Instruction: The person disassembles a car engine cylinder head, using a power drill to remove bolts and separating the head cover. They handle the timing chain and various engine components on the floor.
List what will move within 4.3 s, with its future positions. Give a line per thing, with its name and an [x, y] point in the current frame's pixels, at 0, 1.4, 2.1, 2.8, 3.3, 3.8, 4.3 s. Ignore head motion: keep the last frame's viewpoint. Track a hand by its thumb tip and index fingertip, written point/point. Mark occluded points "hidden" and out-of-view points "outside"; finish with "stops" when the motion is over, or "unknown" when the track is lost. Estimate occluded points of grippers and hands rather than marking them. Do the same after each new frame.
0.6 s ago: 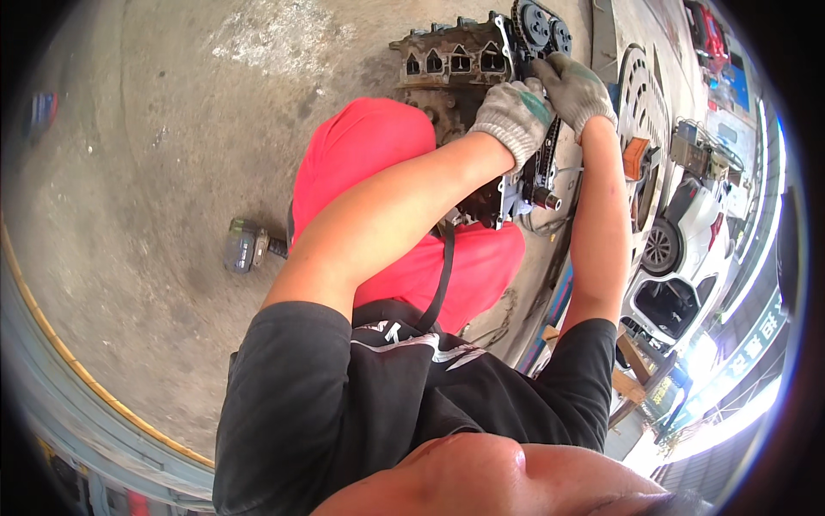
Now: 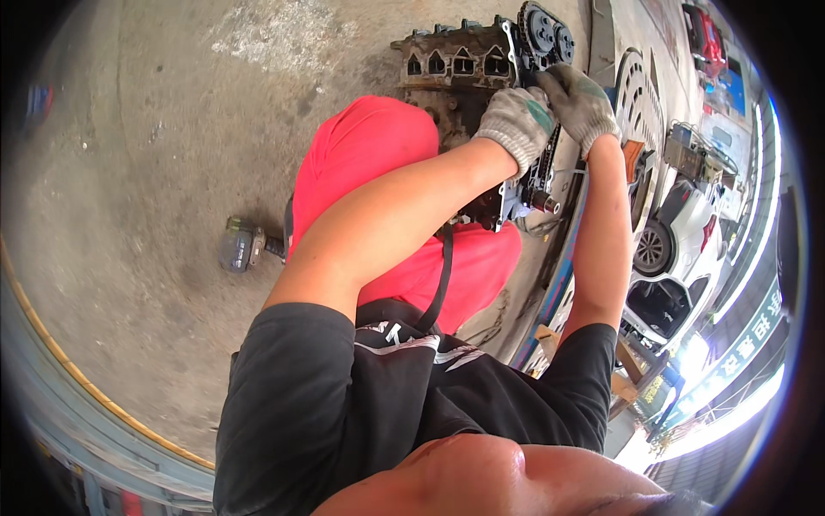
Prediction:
metal timing chain: [549, 150] [551, 144] [551, 146] [545, 147] [538, 145] [529, 123] [529, 123]
left hand: [537, 121]/[534, 114] [538, 124]/[534, 117] [535, 126]/[532, 114] [531, 120]/[531, 110] [517, 118]/[525, 104] [514, 144]/[534, 133] [505, 30]/[484, 0]
right hand: [543, 76]/[550, 71] [546, 88]/[546, 73] [539, 77]/[550, 73] [532, 74]/[538, 76] [529, 53]/[535, 76] [595, 186]/[588, 188] [525, 266]/[524, 259]

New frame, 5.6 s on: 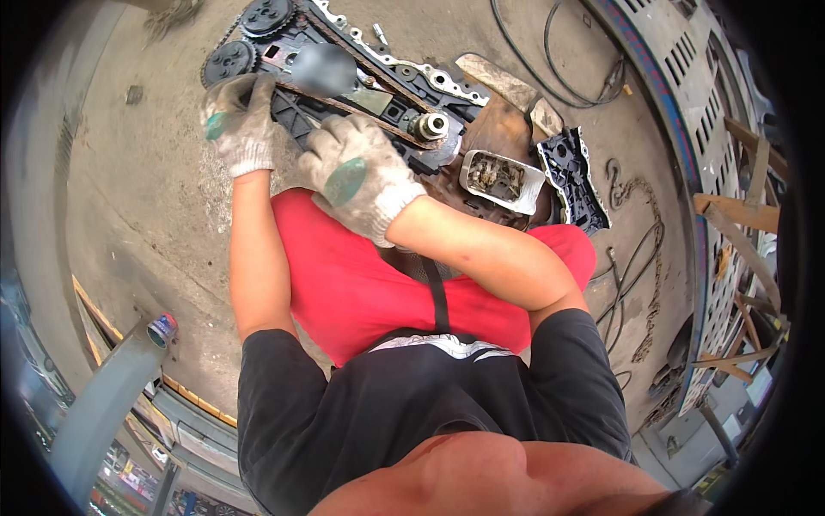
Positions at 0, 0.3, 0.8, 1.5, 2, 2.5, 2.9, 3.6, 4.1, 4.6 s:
metal timing chain: [346, 106] [313, 86] [308, 95] [304, 102] [301, 105] [300, 106] [306, 106] [307, 104] [301, 105] [303, 98]
left hand: [267, 79]/[253, 81] [284, 89]/[260, 87] [363, 119]/[320, 108] [369, 116]/[326, 105] [367, 115]/[328, 108] [369, 114]/[332, 113] [370, 115]/[330, 108] [371, 122]/[330, 107] [366, 129]/[331, 111] [367, 128]/[331, 109]
right hand: [320, 184]/[309, 160] [353, 135]/[345, 114] [258, 89]/[291, 74] [268, 90]/[289, 84] [264, 91]/[287, 78] [268, 91]/[293, 76] [268, 91]/[300, 71] [284, 85]/[298, 78] [262, 88]/[297, 76] [265, 83]/[297, 77]

